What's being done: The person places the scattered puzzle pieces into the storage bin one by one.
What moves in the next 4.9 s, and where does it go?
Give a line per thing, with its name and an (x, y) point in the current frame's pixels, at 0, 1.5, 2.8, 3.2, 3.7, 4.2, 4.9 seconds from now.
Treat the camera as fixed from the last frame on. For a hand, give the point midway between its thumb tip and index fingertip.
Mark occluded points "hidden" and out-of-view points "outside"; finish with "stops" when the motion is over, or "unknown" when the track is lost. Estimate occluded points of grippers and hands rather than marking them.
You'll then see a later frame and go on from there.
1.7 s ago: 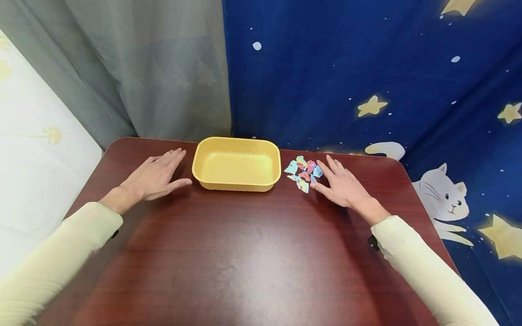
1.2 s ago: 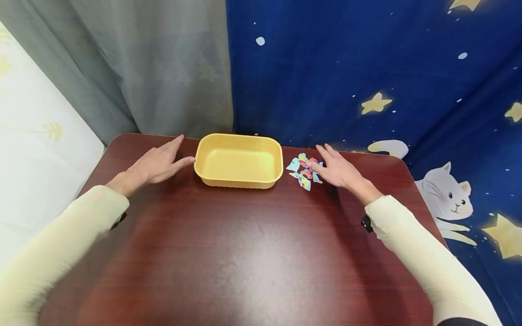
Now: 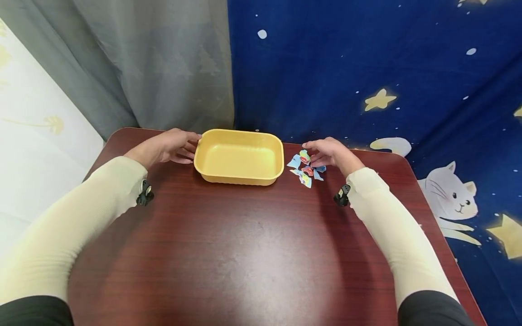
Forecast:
light blue puzzle piece: (294, 161) (293, 164) (292, 160) (296, 156) (301, 145) (289, 144) (260, 144)
left hand: (195, 140) (194, 151) stops
right hand: (304, 147) (290, 161) (291, 160) (296, 155) (302, 145) (291, 143) (260, 141)

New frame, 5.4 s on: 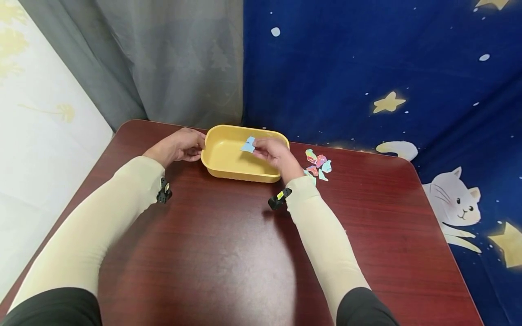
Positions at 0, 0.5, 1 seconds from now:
light blue puzzle piece: (249, 145) (240, 148) (234, 147)
right hand: (249, 142) (239, 144) (235, 145)

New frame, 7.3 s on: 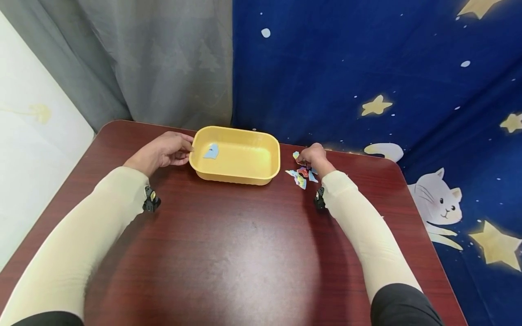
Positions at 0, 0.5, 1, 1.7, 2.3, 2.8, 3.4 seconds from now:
green and red puzzle piece: (298, 158) (298, 157) (301, 158) (296, 158) (291, 155) (275, 145) (248, 140)
right hand: (296, 159) (297, 160) (300, 161) (294, 157) (290, 153) (272, 143) (245, 138)

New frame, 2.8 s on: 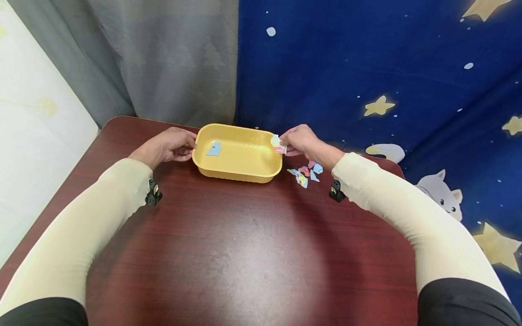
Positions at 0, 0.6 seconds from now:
green and red puzzle piece: (278, 144) (251, 139)
right hand: (275, 142) (248, 136)

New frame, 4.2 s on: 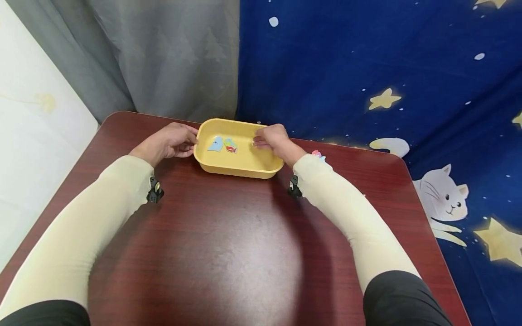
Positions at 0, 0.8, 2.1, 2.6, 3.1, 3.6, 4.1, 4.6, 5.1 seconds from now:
blue and yellow puzzle piece: hidden (302, 173) (302, 173) (301, 173) (302, 173) (304, 174) (306, 174) (308, 158) (300, 145)
right hand: (250, 134) (278, 139) (304, 173) (303, 176) (301, 179) (303, 181) (305, 177) (307, 161) (298, 148)

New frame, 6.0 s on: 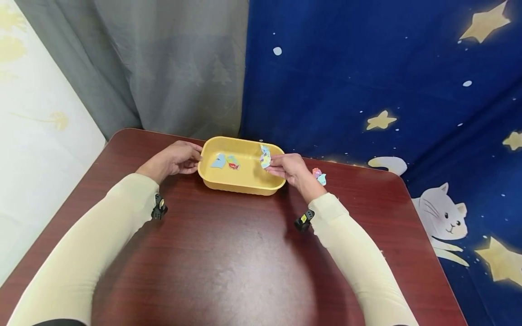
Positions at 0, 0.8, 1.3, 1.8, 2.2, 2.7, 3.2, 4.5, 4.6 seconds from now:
blue and yellow puzzle piece: (265, 157) (254, 159) (249, 165) (247, 166) stops
right hand: (265, 160) (254, 160) (249, 166) (247, 166) (247, 166) (247, 166) (255, 158) (302, 156) (305, 158)

